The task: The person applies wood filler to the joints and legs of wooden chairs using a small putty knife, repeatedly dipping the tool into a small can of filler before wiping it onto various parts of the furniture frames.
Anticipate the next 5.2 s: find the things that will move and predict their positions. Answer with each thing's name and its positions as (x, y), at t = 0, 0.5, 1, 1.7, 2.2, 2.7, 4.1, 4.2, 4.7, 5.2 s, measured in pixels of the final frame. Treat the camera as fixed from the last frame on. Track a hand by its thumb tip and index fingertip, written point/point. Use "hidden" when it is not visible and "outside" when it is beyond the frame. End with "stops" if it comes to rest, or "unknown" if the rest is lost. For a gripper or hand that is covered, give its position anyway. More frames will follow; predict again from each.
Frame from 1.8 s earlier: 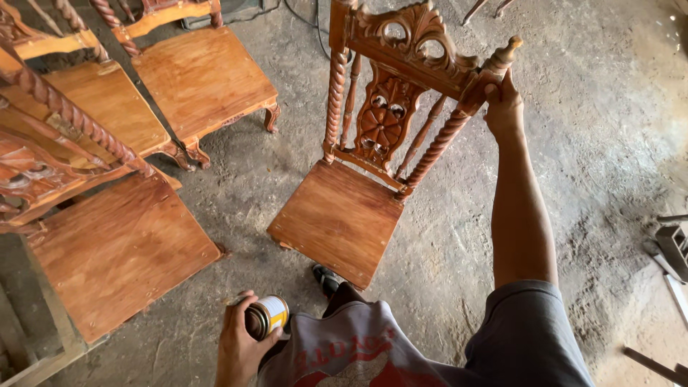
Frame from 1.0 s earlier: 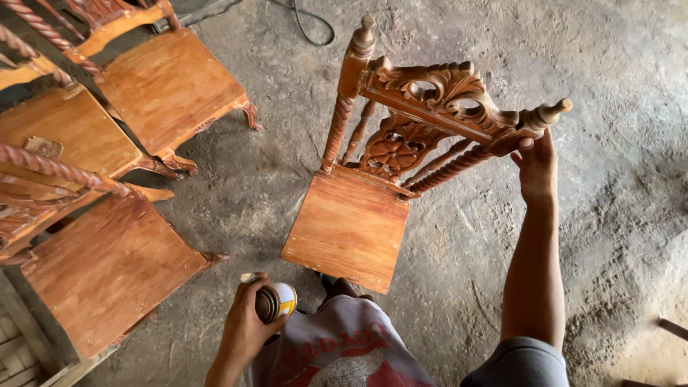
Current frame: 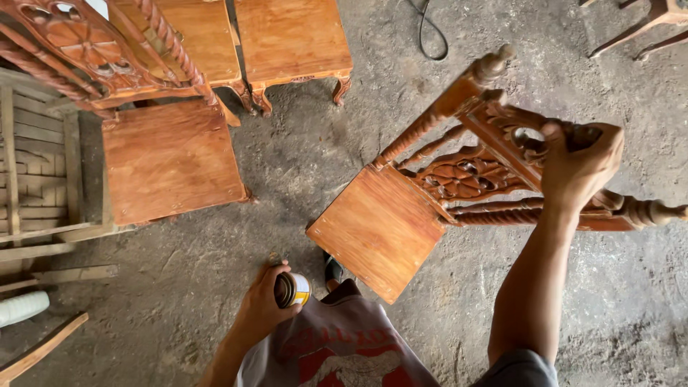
carved wooden chair: (414, 199) (377, 173) (342, 146) (325, 118) (319, 123) (313, 129) stops
small can of wood filler: (292, 290) (286, 291) (245, 307) (305, 222) (316, 190) (321, 214) outside outside outside outside
small putty knife with dark handle: (275, 261) (272, 263) (222, 284) (272, 210) (285, 203) (298, 195) (407, 386) outside outside outside
left hand: (299, 304)/(288, 266) (293, 307)/(280, 266) (258, 321)/(235, 285) (318, 233)/(288, 206) (331, 204)/(302, 174) (331, 225)/(306, 192) outside/(395, 380) outside outside outside
right hand: (558, 131)/(580, 143) (411, 136)/(456, 124) (378, 70)/(409, 41) outside unknown

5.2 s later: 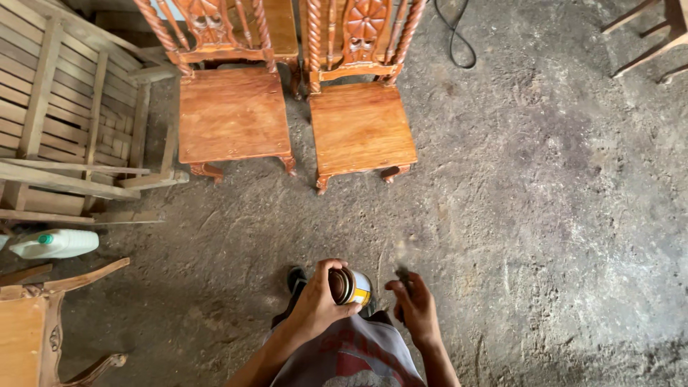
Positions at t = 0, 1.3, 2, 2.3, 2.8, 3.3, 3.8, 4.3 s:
small can of wood filler: (350, 287) (213, 109) (187, 53) (154, 52) (184, 87) (192, 80) (191, 77) (184, 86)
small putty knife with dark handle: (405, 283) (242, 93) (222, 54) (202, 78) (223, 87) (201, 65) (197, 71) (212, 52)
round metal can lid: hidden (169, 104) (147, 39) (137, 58) (173, 92) (183, 86) (183, 83) (175, 91)
left hand: (360, 306)/(341, 264) (178, 105)/(175, 95) (163, 51)/(163, 19) (156, 61)/(152, 44) (192, 98)/(174, 79) (200, 90)/(182, 70) (200, 87)/(181, 66) (194, 96)/(173, 77)
right hand: (400, 283)/(401, 274) (242, 113)/(235, 113) (207, 68)/(212, 70) (187, 84)/(197, 91) (222, 91)/(223, 90) (204, 67)/(205, 61) (201, 71)/(201, 68) (218, 55)/(210, 50)

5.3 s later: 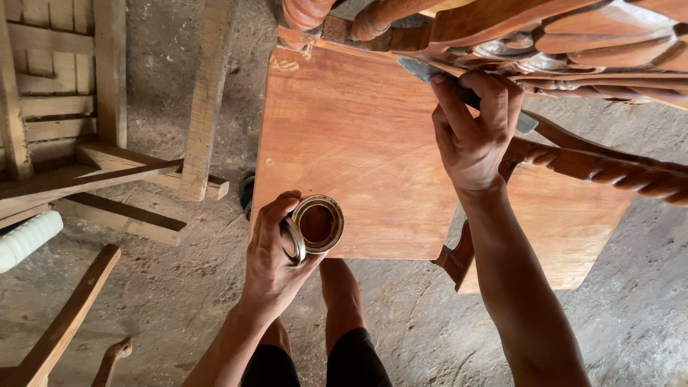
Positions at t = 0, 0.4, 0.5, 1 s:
small putty knife with dark handle: (443, 81) (434, 84) (435, 82) (487, 98)
right hand: (449, 97)/(433, 76) (439, 98)/(427, 80) (438, 95)/(427, 78) (485, 113)/(476, 93)

